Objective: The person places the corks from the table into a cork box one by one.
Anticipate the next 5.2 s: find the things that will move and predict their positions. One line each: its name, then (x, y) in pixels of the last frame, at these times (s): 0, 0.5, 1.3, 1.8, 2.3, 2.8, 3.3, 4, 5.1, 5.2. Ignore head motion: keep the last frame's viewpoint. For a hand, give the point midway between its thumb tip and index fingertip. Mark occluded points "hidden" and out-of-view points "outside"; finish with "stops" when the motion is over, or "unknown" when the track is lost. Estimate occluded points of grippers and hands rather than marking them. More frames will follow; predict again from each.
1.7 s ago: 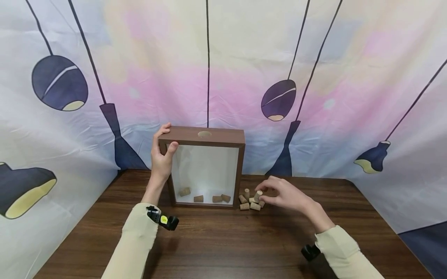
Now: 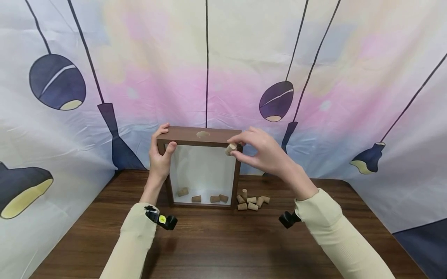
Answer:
tan cork: (230, 149) (217, 136) (203, 130) (207, 187) (218, 192) stops
tan cork: (265, 199) (265, 199) (265, 199) (265, 199) (265, 199) (265, 199) (265, 199) (265, 199) (265, 189) (265, 187)
right hand: (225, 149) (211, 135) (194, 130) (201, 128) (233, 133) (251, 147) (259, 168) (263, 190) stops

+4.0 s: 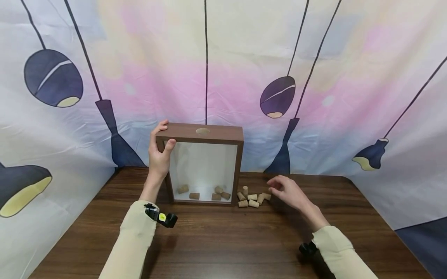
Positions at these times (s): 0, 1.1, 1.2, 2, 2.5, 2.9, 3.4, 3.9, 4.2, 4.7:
tan cork: (267, 196) (266, 187) (266, 185) (261, 157) (253, 137) (233, 130) (215, 130) (207, 130) (206, 154) (205, 196)
right hand: (264, 187) (261, 188) (261, 187) (258, 159) (250, 139) (232, 131) (212, 131) (204, 129) (201, 128) (228, 133)

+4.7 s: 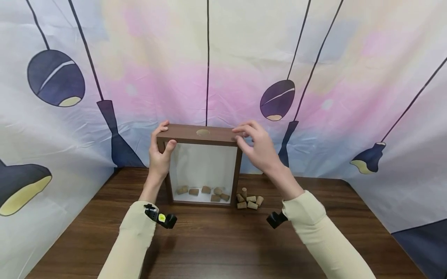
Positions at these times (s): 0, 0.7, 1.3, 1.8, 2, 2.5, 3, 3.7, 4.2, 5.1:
tan cork: (260, 201) (260, 201) (260, 201) (260, 201) (260, 201) (260, 200) (262, 194) (263, 179) (263, 162) (240, 135)
right hand: (229, 134) (249, 158) (254, 180) (256, 193) (256, 196) (253, 200) (256, 193) (257, 179) (256, 164) (235, 138)

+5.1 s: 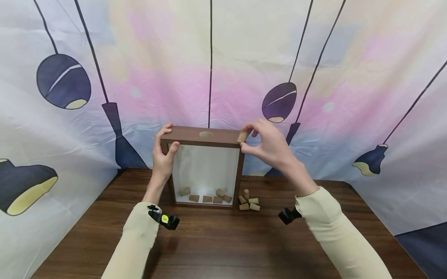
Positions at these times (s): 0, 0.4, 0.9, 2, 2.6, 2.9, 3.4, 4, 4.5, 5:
tan cork: (243, 136) (227, 135) (213, 132) (211, 191) stops
right hand: (237, 140) (221, 139) (207, 134) (215, 130) (243, 141) (246, 155) (247, 182) (252, 204) (254, 208) (254, 208)

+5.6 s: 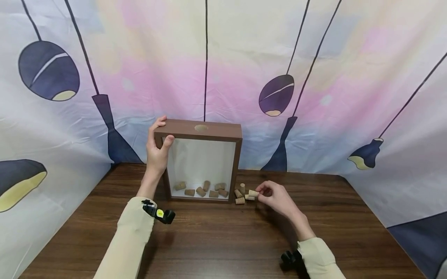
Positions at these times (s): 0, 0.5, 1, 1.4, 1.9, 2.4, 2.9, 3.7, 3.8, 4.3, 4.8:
pale cork: (254, 193) (256, 180) (257, 161) (260, 142) (243, 127) (218, 122) (208, 125) (202, 128) (202, 145) (211, 184) (211, 184)
right hand: (252, 194) (256, 182) (257, 163) (261, 145) (244, 128) (219, 122) (208, 125) (198, 124) (198, 124) (221, 127) (242, 137)

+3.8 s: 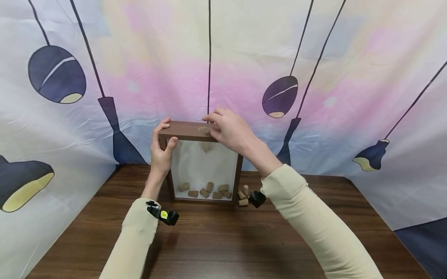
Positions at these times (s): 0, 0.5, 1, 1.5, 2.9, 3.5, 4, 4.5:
pale cork: (206, 146) (214, 185) stops
tan cork: (246, 190) (246, 190) (246, 190) (246, 190) (247, 187) (255, 166) (261, 147) (255, 128)
right hand: (201, 125) (225, 129) (245, 138) (242, 164) (242, 185) (250, 164) (257, 144) (252, 123)

